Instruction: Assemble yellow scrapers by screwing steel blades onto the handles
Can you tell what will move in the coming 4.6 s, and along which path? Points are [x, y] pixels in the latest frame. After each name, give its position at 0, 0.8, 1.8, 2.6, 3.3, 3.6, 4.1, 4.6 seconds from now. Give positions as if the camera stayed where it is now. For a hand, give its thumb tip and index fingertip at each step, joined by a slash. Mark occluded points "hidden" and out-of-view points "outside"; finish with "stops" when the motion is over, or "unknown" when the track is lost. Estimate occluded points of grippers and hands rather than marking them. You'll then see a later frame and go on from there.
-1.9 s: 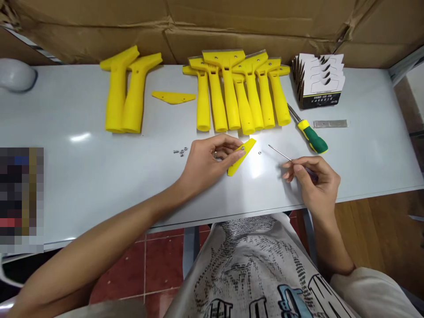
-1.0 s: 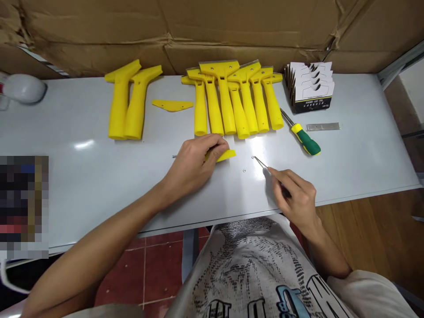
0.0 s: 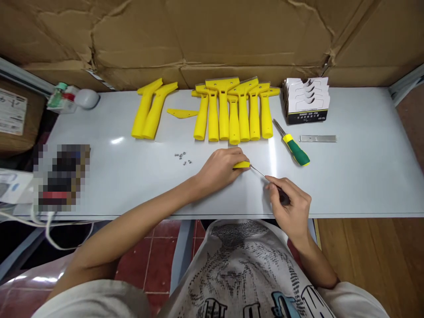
yellow clamp plate: [241, 165] [234, 168] [173, 154] [165, 98] [183, 106] [186, 110] [188, 108] [178, 106]
small dark-handled screwdriver: [276, 188] [288, 189] [266, 191] [267, 191] [266, 189] [266, 186] [268, 189] [263, 187]
left hand: [247, 165]/[249, 167] [225, 167]/[235, 171] [190, 153]/[185, 151] [165, 103]/[170, 105] [181, 106]/[185, 103] [182, 110]/[184, 106] [190, 106]/[184, 109] [222, 145]/[225, 150]
right hand: [273, 185]/[263, 180] [283, 187]/[275, 183] [268, 191]/[256, 184] [270, 190]/[257, 186] [270, 191]/[256, 185] [269, 191]/[256, 185] [269, 191]/[257, 186] [263, 188]/[253, 185]

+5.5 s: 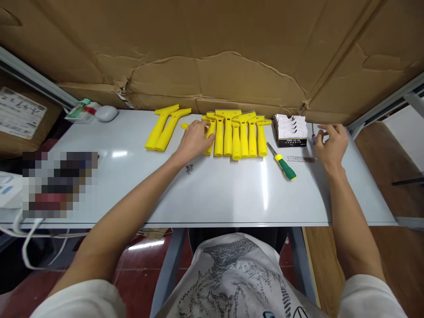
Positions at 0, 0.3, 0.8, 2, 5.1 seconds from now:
green and yellow screwdriver: [283, 163] [283, 163] [283, 160] [280, 185] [262, 164]
yellow scraper handle: [210, 137] [202, 133] [172, 91] [233, 190] [226, 190]
yellow clamp plate: hidden hidden hidden [250, 209] [251, 191]
left hand: [212, 134]/[212, 126] [204, 131]/[204, 122] [180, 101]/[177, 91] [212, 189]/[231, 184] [212, 133]/[210, 122]
right hand: [320, 132]/[317, 127] [306, 141]/[298, 138] [280, 168]/[282, 158] [283, 181]/[287, 162] [250, 167]/[254, 164]

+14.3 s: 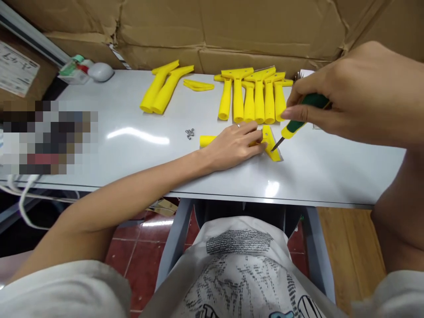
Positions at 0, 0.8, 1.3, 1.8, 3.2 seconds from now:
green and yellow screwdriver: [299, 118] [321, 96] [344, 95] [300, 132] [293, 146]
yellow scraper handle: [235, 140] [232, 139] [232, 140] [233, 134] [228, 136]
left hand: [260, 145]/[261, 148] [262, 145]/[260, 142] [254, 142]/[261, 136] [251, 137]/[260, 106] [254, 136]/[260, 107]
right hand: [291, 122]/[299, 109] [313, 96]/[305, 100] [334, 78]/[338, 78] [290, 117]/[295, 116] [272, 112]/[277, 119]

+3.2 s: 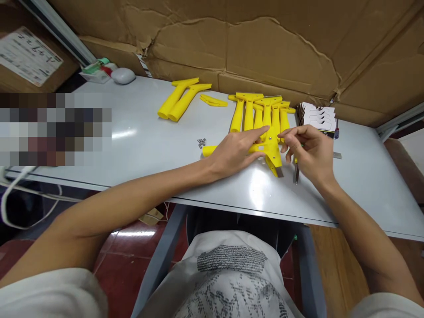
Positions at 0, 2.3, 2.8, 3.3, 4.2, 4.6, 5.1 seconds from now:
yellow scraper handle: [240, 150] [159, 89] [164, 93] stops
yellow clamp plate: [271, 165] [271, 165] [268, 157] [285, 151] [291, 142] [289, 135] [280, 140]
steel scraper blade: [279, 170] [279, 170] [277, 159] [290, 148] [300, 137] [300, 138] [295, 137]
left hand: [260, 152]/[269, 128] [182, 72]/[165, 79] [175, 83]/[171, 82] [218, 101]/[212, 91] [225, 149]/[228, 157] [210, 144]/[213, 136] [206, 151]/[206, 133]
right hand: [282, 135]/[284, 141] [282, 135]/[274, 136] [267, 163]/[272, 156] [291, 151]/[282, 143] [296, 143]/[290, 128] [291, 140]/[289, 129] [278, 141]/[291, 132]

